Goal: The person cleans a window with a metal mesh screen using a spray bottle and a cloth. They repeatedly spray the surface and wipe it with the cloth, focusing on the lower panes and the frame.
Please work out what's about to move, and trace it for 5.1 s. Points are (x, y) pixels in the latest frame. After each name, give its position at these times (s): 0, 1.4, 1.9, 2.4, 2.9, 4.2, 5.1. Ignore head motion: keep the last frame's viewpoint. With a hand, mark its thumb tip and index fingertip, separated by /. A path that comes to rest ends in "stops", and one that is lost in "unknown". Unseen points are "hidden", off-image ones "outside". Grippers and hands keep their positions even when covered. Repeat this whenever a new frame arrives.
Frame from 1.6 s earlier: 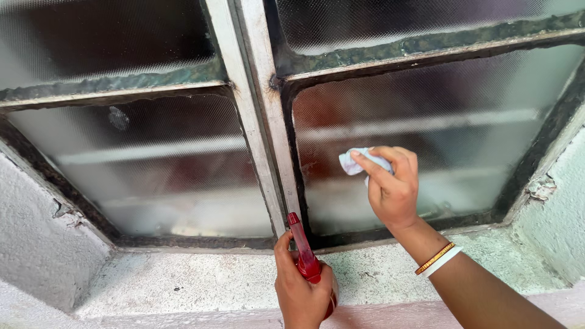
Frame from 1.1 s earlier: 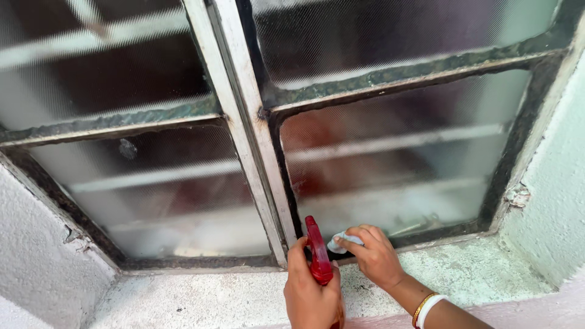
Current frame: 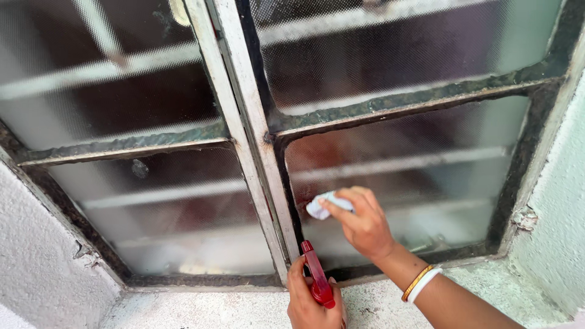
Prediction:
spray bottle with red trigger head: (324, 294) (387, 263) (376, 270) (375, 269) (376, 273) (368, 262) (427, 254)
small pale blue-white cloth: (326, 205) (372, 238) (409, 164) (352, 213) (407, 187) (359, 179) (380, 202)
left hand: (331, 283)/(303, 257) (395, 264)/(374, 224) (383, 271)/(365, 226) (384, 270)/(364, 223) (379, 274)/(361, 229) (375, 260)/(352, 215) (433, 251)/(408, 205)
right hand: (340, 212)/(322, 200) (370, 256)/(364, 238) (414, 176)/(418, 150) (362, 231)/(359, 213) (408, 201)/(412, 181) (372, 193)/(363, 171) (393, 221)/(389, 203)

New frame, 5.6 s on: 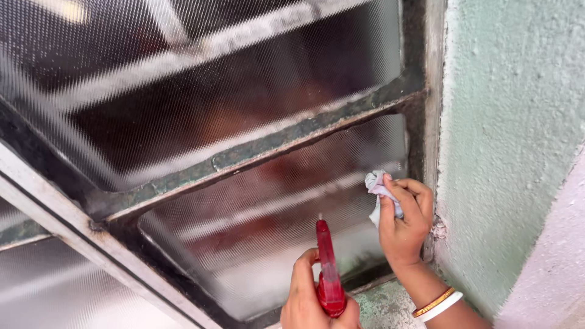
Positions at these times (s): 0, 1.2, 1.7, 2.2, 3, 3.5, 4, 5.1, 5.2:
spray bottle with red trigger head: (333, 300) (333, 304) (360, 292) (366, 289) (378, 275) (368, 293) (374, 297) (387, 295) (388, 295)
small pale blue-white cloth: (379, 189) (302, 247) (341, 227) (382, 171) (376, 171) (389, 222) (385, 189) (391, 220) (392, 225)
left hand: (339, 299)/(314, 248) (339, 300)/(314, 253) (366, 293)/(345, 243) (371, 291)/(352, 239) (388, 276)/(364, 228) (379, 292)/(355, 249) (384, 297)/(360, 247) (394, 294)/(368, 251) (395, 291)/(370, 253)
right hand: (387, 197)/(386, 183) (319, 263)/(314, 250) (360, 243)/(357, 231) (396, 182)/(390, 166) (392, 175)/(384, 162) (396, 226)/(393, 212) (398, 194)/(392, 180) (397, 229)/(386, 218) (397, 234)/(388, 224)

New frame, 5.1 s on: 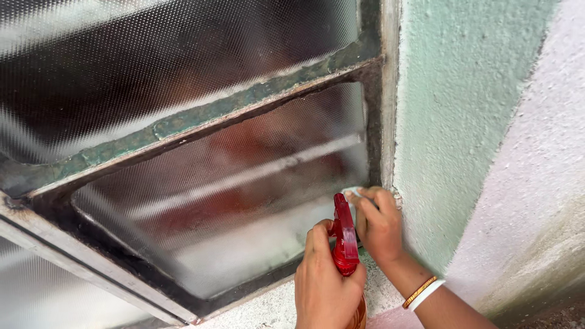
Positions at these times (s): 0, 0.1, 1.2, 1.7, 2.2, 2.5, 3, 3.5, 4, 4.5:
spray bottle with red trigger head: (346, 263) (347, 263) (330, 267) (320, 269) (314, 274) (306, 271) (300, 280) (290, 282) (277, 288) (259, 296)
small pale blue-white cloth: (353, 193) (354, 197) (317, 166) (322, 207) (289, 168) (290, 219) (273, 170) (274, 235) (260, 202) (264, 220)
left hand: (353, 262)/(330, 222) (354, 259)/(332, 224) (338, 267)/(312, 228) (326, 268)/(303, 232) (322, 274)/(296, 234) (313, 267)/(287, 234) (310, 280)/(281, 240) (298, 277)/(271, 246) (286, 286)/(256, 249) (269, 291)/(240, 258)
right hand: (359, 201)/(349, 191) (359, 206)/(350, 196) (334, 170)/(319, 160) (328, 217)/(321, 211) (303, 170)/(286, 160) (307, 229)/(303, 216) (291, 175)/(272, 165) (289, 247)/(280, 231) (278, 204)/(258, 197) (278, 226)/(260, 220)

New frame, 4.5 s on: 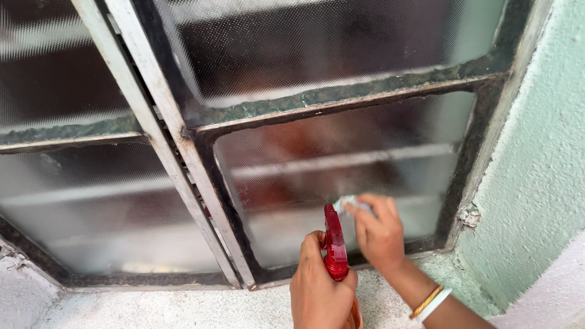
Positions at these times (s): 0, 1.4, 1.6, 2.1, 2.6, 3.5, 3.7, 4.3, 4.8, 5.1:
spray bottle with red trigger head: (337, 270) (275, 286) (270, 288) (265, 296) (262, 304) (264, 311) stops
small pale blue-white cloth: (348, 204) (292, 210) (287, 230) (256, 186) (252, 223) (276, 260) (258, 228) (286, 267) (296, 237) (307, 267)
left hand: (347, 267)/(324, 232) (283, 279)/(263, 248) (280, 281)/(257, 251) (275, 289)/(253, 258) (271, 295)/(250, 262) (274, 302)/(250, 265) (275, 299)/(249, 264) stops
right hand: (359, 213)/(346, 203) (304, 216)/(289, 205) (299, 235)/(283, 224) (273, 194)/(249, 182) (265, 227)/(247, 218) (282, 272)/(271, 262) (273, 237)/(255, 226) (293, 273)/(281, 264) (307, 244)/(291, 234) (315, 275)/(301, 265)

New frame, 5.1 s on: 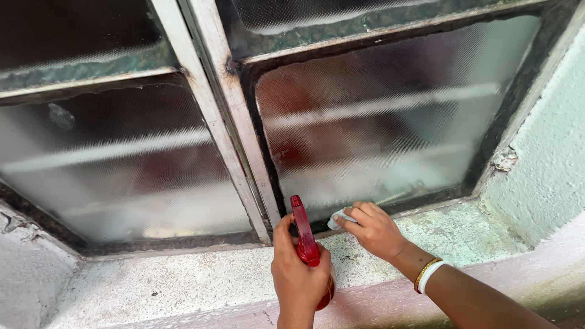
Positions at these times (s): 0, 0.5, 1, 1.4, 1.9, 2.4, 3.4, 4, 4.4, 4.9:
spray bottle with red trigger head: (311, 259) (322, 262) (340, 261) (363, 249) (396, 233) (389, 231) (408, 238) (421, 234) stops
small pale blue-white cloth: (341, 219) (356, 180) (369, 213) (391, 166) (393, 190) (374, 170) (404, 190) (423, 129) (391, 199) (442, 127)
left hand: (321, 247)/(291, 215) (333, 254)/(305, 217) (350, 254)/(326, 216) (373, 247)/(346, 205) (404, 234)/(380, 201) (398, 232)/(371, 195) (415, 239)/(389, 201) (431, 235)/(404, 194) stops
right hand: (349, 226)/(336, 217) (364, 184)/(350, 174) (377, 217)/(363, 210) (400, 170)/(388, 160) (395, 201)/(388, 192) (386, 181)/(380, 171) (408, 197)/(404, 190) (433, 135)/(423, 121) (403, 211)/(394, 200) (451, 134)/(443, 122)

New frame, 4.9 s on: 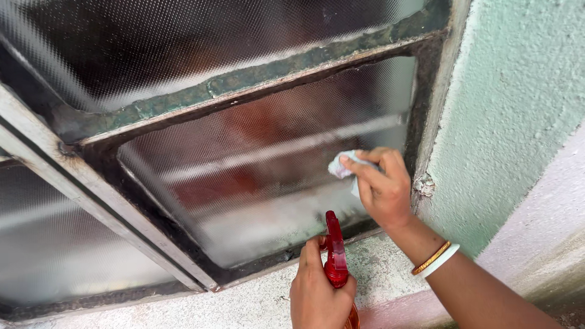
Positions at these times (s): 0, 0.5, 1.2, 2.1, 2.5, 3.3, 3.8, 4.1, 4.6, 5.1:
spray bottle with red trigger head: (337, 277) (348, 269) (333, 265) (306, 271) (304, 265) (303, 259) (303, 261) (304, 261) (270, 274) (275, 273)
small pale blue-white cloth: (348, 165) (335, 214) (345, 213) (319, 226) (362, 199) (383, 178) (318, 164) (367, 195) (366, 146) (366, 214)
left hand: (345, 279)/(322, 236) (358, 268)/(335, 228) (343, 265)/(320, 226) (317, 265)/(296, 220) (316, 256)/(294, 220) (315, 251)/(294, 219) (314, 249)/(294, 218) (315, 249)/(292, 220) (283, 259)/(250, 231) (298, 273)/(240, 251)
right hand: (360, 171)/(346, 162) (354, 220)/(349, 212) (348, 226)/(339, 218) (318, 232)/(308, 223) (374, 201)/(367, 189) (389, 175)/(395, 158) (327, 172)/(324, 160) (378, 185)/(384, 179) (371, 147)/(381, 133) (381, 205)/(392, 194)

